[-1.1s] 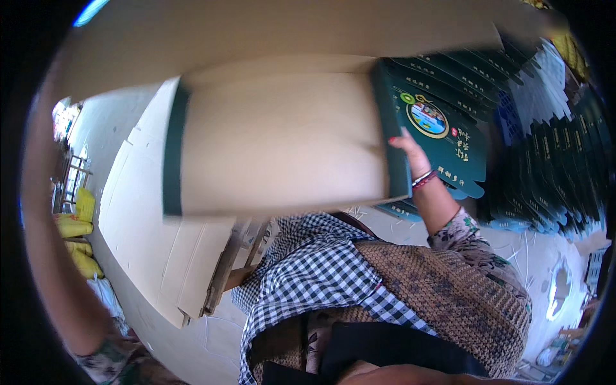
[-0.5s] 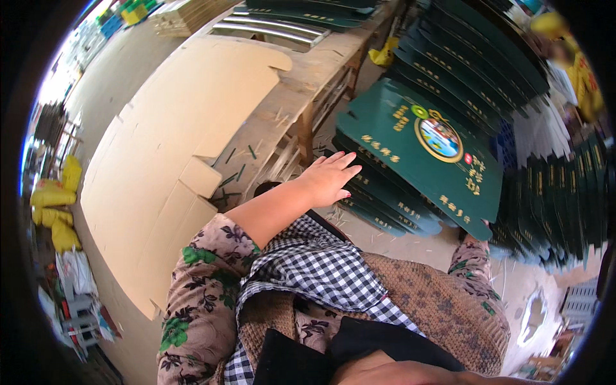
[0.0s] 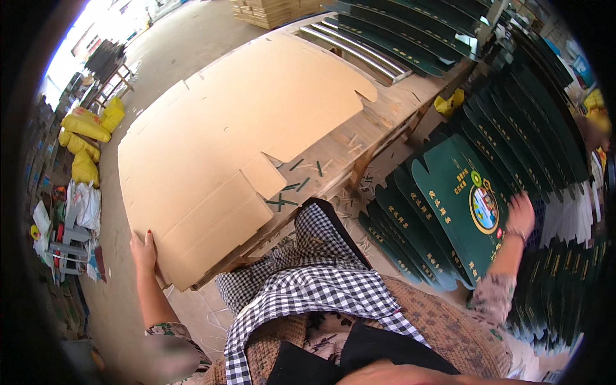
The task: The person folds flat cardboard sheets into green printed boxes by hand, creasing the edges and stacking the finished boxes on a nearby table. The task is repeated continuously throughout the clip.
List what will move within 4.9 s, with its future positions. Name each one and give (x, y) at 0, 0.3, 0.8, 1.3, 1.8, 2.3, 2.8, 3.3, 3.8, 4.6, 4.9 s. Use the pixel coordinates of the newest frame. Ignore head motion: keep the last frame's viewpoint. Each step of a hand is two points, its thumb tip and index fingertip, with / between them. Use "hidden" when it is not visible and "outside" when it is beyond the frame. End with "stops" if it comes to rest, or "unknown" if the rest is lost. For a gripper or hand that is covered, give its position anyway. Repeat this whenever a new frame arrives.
green printed cardboard box: (467, 207) (450, 211) stops
brown and green cardboard box blank: (231, 144) (220, 143) (190, 167) (171, 200) (236, 175) (234, 189) (225, 189) (218, 206) (205, 184) (219, 167) (220, 177)
left hand: (148, 232)/(134, 231) (151, 233)/(138, 229) (142, 269)/(143, 262) (186, 200)/(185, 189) (219, 229)/(216, 194) (227, 211)/(218, 208) (220, 203)/(221, 177) (236, 255)/(224, 208) (193, 185)/(192, 198) (236, 186)/(230, 156) (237, 190)/(238, 167)
right hand: (520, 203)/(518, 189) (365, 81)/(385, 70) (433, 102)/(426, 97) (368, 96)/(357, 88) (360, 109)/(356, 95) (336, 112)/(342, 122) (323, 112)/(319, 119) (323, 143)/(324, 150) (342, 128)/(343, 150) (314, 113)/(322, 113) (316, 123)/(321, 118)

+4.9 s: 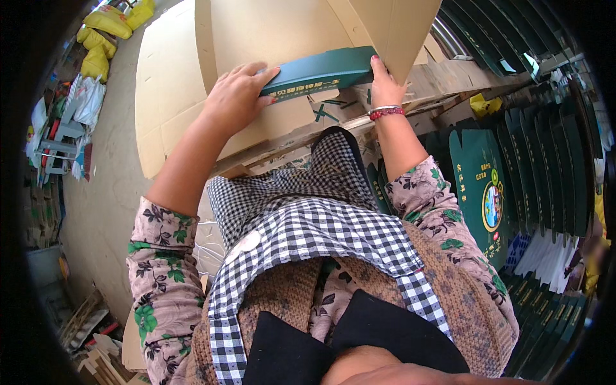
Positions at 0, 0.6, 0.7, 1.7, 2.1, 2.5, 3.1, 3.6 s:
brown and green cardboard box blank: (294, 34) (296, 51) (295, 50) (295, 58) (307, 80) (322, 84) (325, 77) (330, 68)
left hand: (267, 92)/(276, 67) (255, 124)/(255, 120) (257, 129)/(253, 126) (167, 125)/(178, 98) (207, 77)/(230, 58) (235, 66)/(242, 61) (301, 128)/(293, 98) (285, 132)/(284, 117)
right hand: (374, 55)/(378, 54) (353, 107)/(351, 99) (354, 115)/(351, 109) (384, 99)/(373, 100) (416, 132)/(392, 114) (408, 139)/(409, 122) (394, 99)/(401, 97) (388, 108)/(393, 105)

